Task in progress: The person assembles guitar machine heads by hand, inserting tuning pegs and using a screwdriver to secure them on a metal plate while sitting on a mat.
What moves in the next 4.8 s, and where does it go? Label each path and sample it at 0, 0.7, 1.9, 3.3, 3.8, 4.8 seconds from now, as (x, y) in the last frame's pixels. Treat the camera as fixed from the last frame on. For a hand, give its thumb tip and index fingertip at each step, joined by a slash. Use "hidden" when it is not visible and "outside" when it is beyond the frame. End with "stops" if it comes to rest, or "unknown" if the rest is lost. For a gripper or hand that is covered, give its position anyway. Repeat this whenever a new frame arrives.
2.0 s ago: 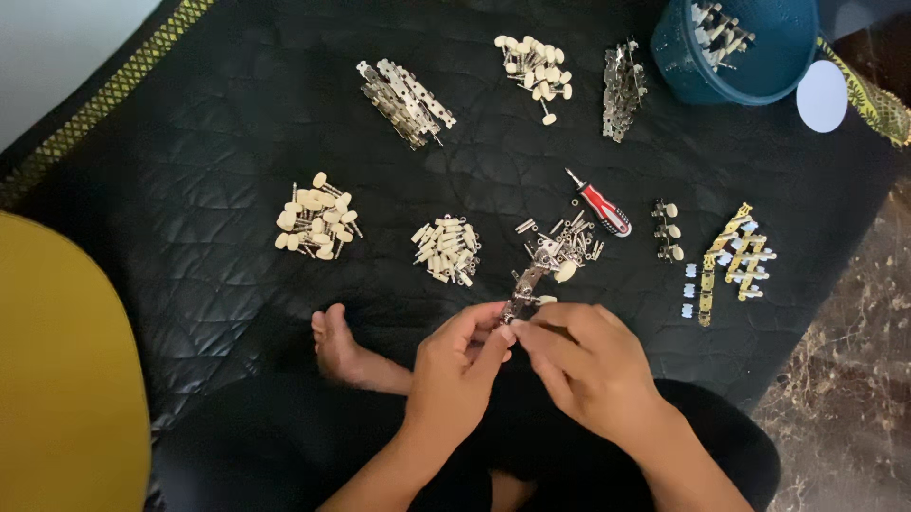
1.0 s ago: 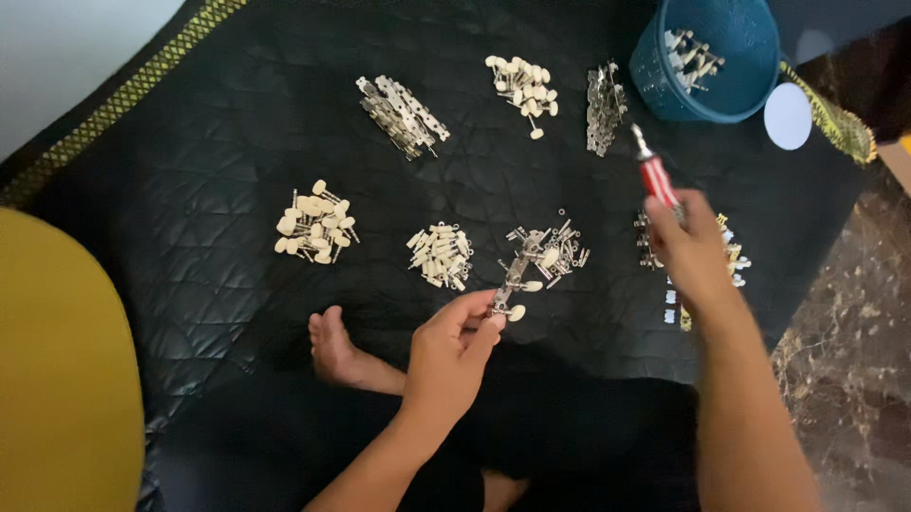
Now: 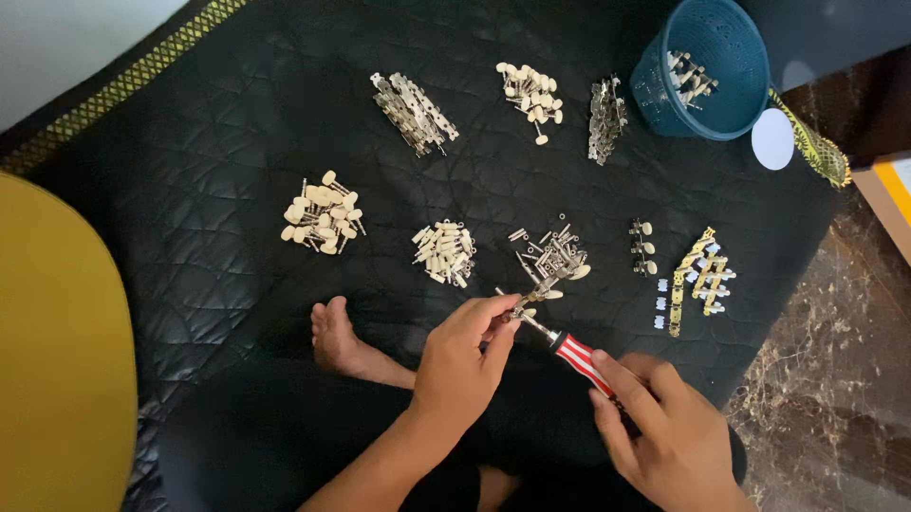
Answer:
red and white flag-pattern screwdriver: (581, 358) (578, 373) (573, 378) (565, 390) (572, 400) (662, 402)
metal machine head plate with cream pegs: (541, 289) (549, 291) (555, 296) (568, 308) (573, 318) (568, 328)
tuning peg with cream button: (525, 313) hidden hidden (529, 305) (543, 313) (554, 344)
left hand: (513, 325)/(519, 297) (511, 325)/(523, 299) (511, 325)/(524, 303) (511, 330)/(532, 311) (538, 351)/(537, 322) (530, 356)/(532, 343)
right hand: (603, 394)/(600, 355) (568, 411)/(595, 370) (561, 407)/(590, 377) (591, 389)/(564, 371) (547, 412)/(579, 390) (604, 398)/(625, 395)

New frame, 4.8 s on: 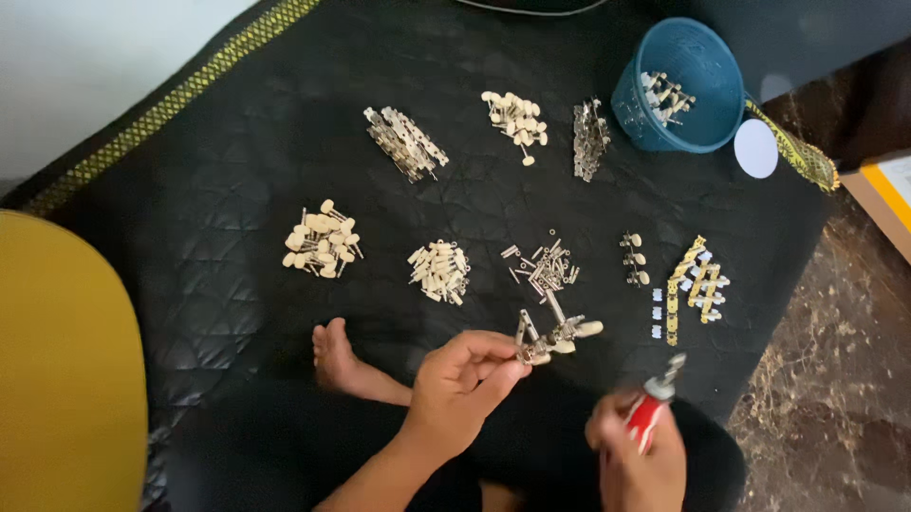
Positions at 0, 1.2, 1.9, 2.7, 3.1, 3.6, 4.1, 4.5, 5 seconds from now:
red and white flag-pattern screwdriver: (646, 410) (610, 436) (591, 415) (589, 367) (592, 369) (593, 353) (522, 299) (495, 287) (532, 316)
metal machine head plate with cream pegs: (549, 341) (484, 373) (504, 372) (535, 365) (537, 356) (531, 340) (479, 284) (430, 265) (471, 276)
tuning peg with cream button: (537, 357) (498, 431) (509, 426) (537, 408) (534, 406) (535, 389) (495, 327) (456, 299) (488, 316)
left hand: (515, 369)/(517, 357) (505, 400)/(515, 385) (513, 391)/(518, 384) (519, 377)/(529, 368) (519, 376)/(530, 369) (515, 365)/(524, 353) (471, 319)/(472, 311) (431, 297)/(428, 289) (464, 310)/(462, 301)
right hand: (595, 410)/(616, 405) (564, 422)/(606, 415) (557, 409)/(575, 393) (546, 380)/(561, 373) (544, 380)/(556, 371) (550, 361)/(563, 352) (507, 320)/(512, 316) (485, 306)/(497, 295) (515, 311)/(509, 290)

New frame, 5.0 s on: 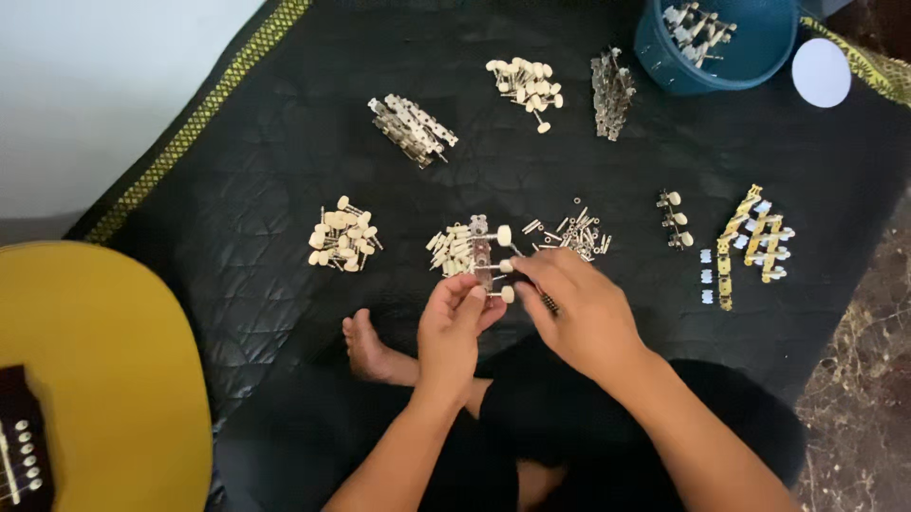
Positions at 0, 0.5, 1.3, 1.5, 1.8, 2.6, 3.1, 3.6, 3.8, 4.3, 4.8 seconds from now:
red and white flag-pattern screwdriver: (541, 292) (521, 259) (548, 238) stops
metal machine head plate with cream pegs: (481, 256) (449, 245) (517, 202) (521, 182) (537, 171) (557, 187) (560, 200) (560, 206) (557, 206) (556, 224) (556, 229)
tuning peg with cream button: (503, 294) (479, 279) (533, 239) hidden hidden hidden (545, 237) (544, 240) (544, 239) (543, 245) (519, 232)
left hand: (477, 291)/(475, 281) (452, 283)/(450, 272) (511, 230)/(514, 229) (512, 220)/(517, 218) (521, 213)/(526, 204) (529, 232)/(536, 217) (531, 237)/(541, 217) (529, 234)/(544, 220) (528, 236)/(542, 220) (535, 240)/(545, 230) (534, 230)/(535, 214)
right hand: (522, 288)/(513, 267) (506, 287)/(504, 280) (588, 191)/(582, 180) (544, 220)/(529, 205) (545, 207)/(532, 194) (549, 223)/(544, 215) (552, 222)/(546, 209) (550, 225)/(546, 213) (550, 217)/(555, 210) (550, 230)/(548, 223) (551, 231)/(550, 226)

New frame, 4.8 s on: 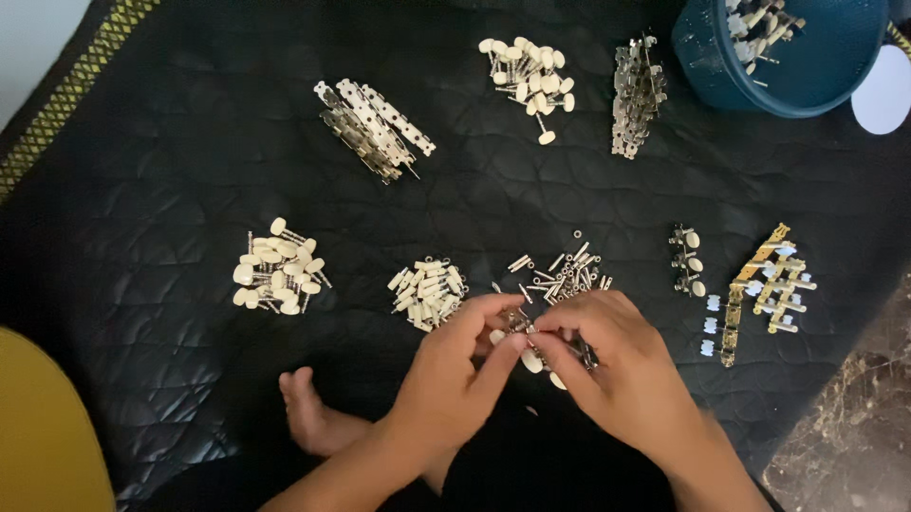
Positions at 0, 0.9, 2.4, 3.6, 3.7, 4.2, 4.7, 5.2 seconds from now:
metal machine head plate with cream pegs: (548, 337) (534, 342) (519, 343) (514, 350) (515, 352) (518, 357) (534, 351) (411, 202)
tuning peg with cream button: (498, 334) hidden hidden hidden hidden hidden hidden (388, 254)
left hand: (518, 338)/(522, 300) (508, 351)/(516, 320) (506, 351)/(517, 310) (502, 358)/(491, 351) (503, 358)/(490, 353) (506, 365)/(498, 354) (521, 356)/(523, 338) (371, 238)/(374, 227)
right hand: (541, 342)/(541, 333) (533, 348)/(533, 346) (522, 354)/(547, 372) (522, 355)/(555, 387) (524, 358)/(550, 387) (531, 363)/(558, 390) (535, 348)/(554, 382) (511, 271)/(500, 265)

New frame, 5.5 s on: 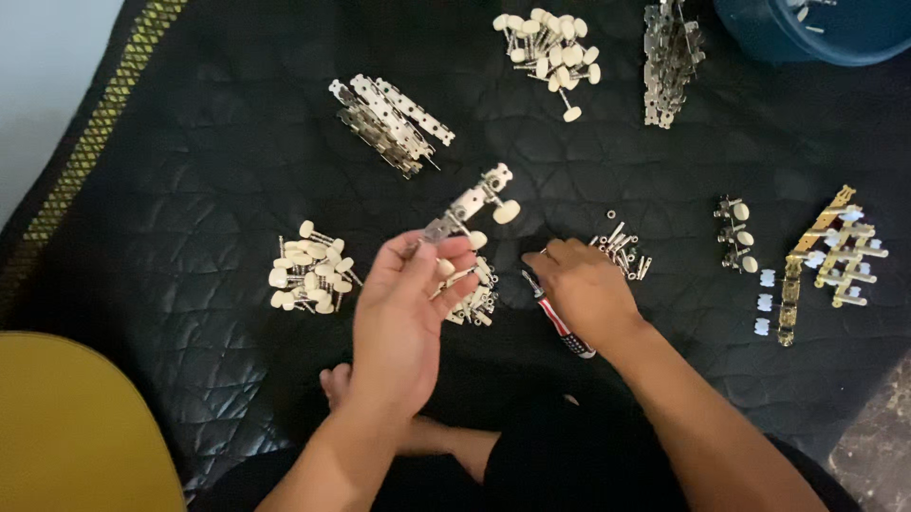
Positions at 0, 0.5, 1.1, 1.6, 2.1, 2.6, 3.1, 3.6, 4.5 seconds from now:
metal machine head plate with cream pegs: (461, 209) (497, 235) (504, 241) (492, 234) (499, 230) (498, 239) (509, 258) (560, 285) (576, 304)
tuning peg with cream button: (443, 266) (460, 288) (487, 304) (553, 282) (565, 242) stops
left hand: (425, 248)/(432, 238) (454, 260)/(466, 254) (472, 281)/(476, 272) (485, 283)/(485, 276) (464, 273)/(473, 269) (453, 268)/(470, 262) (454, 265)/(468, 275) (520, 315)/(533, 302) (535, 344)/(557, 329)
right hand: (544, 272)/(536, 269) (556, 242)/(551, 239) (521, 313)/(520, 312) (551, 287)/(554, 276) (568, 246)/(580, 250) (602, 231)/(588, 221) (591, 214)/(583, 215) (619, 249)/(593, 240) (619, 240)/(597, 268)

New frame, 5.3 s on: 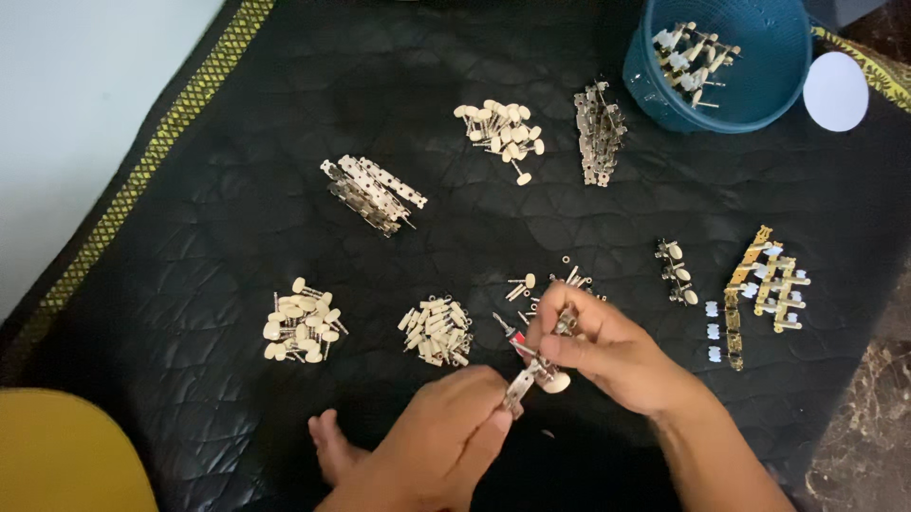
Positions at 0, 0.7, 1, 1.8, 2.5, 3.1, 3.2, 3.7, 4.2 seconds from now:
metal machine head plate with cream pegs: (537, 364) (515, 324) (437, 290) (441, 294) (463, 303) (464, 304) (467, 307) (477, 316) (470, 316)
tuning peg with cream button: (524, 282) (524, 282) (524, 282) (504, 318) (495, 337) (487, 342) (487, 344) (485, 356) hidden
left hand: (502, 407)/(518, 417) (479, 352)/(497, 364) (437, 316)/(453, 315) (453, 319)/(463, 321) (468, 332)/(479, 328) (466, 334)/(476, 330) (468, 335)/(479, 330) (478, 343)/(485, 351) (475, 340)/(480, 350)
right hand: (540, 341)/(552, 337) (531, 314)/(515, 275) (550, 282)/(543, 266) (518, 328)/(513, 309) (512, 342)/(504, 332) (508, 352)/(495, 335) (509, 354)/(491, 336) (525, 363)/(481, 354) (485, 393)/(475, 366)

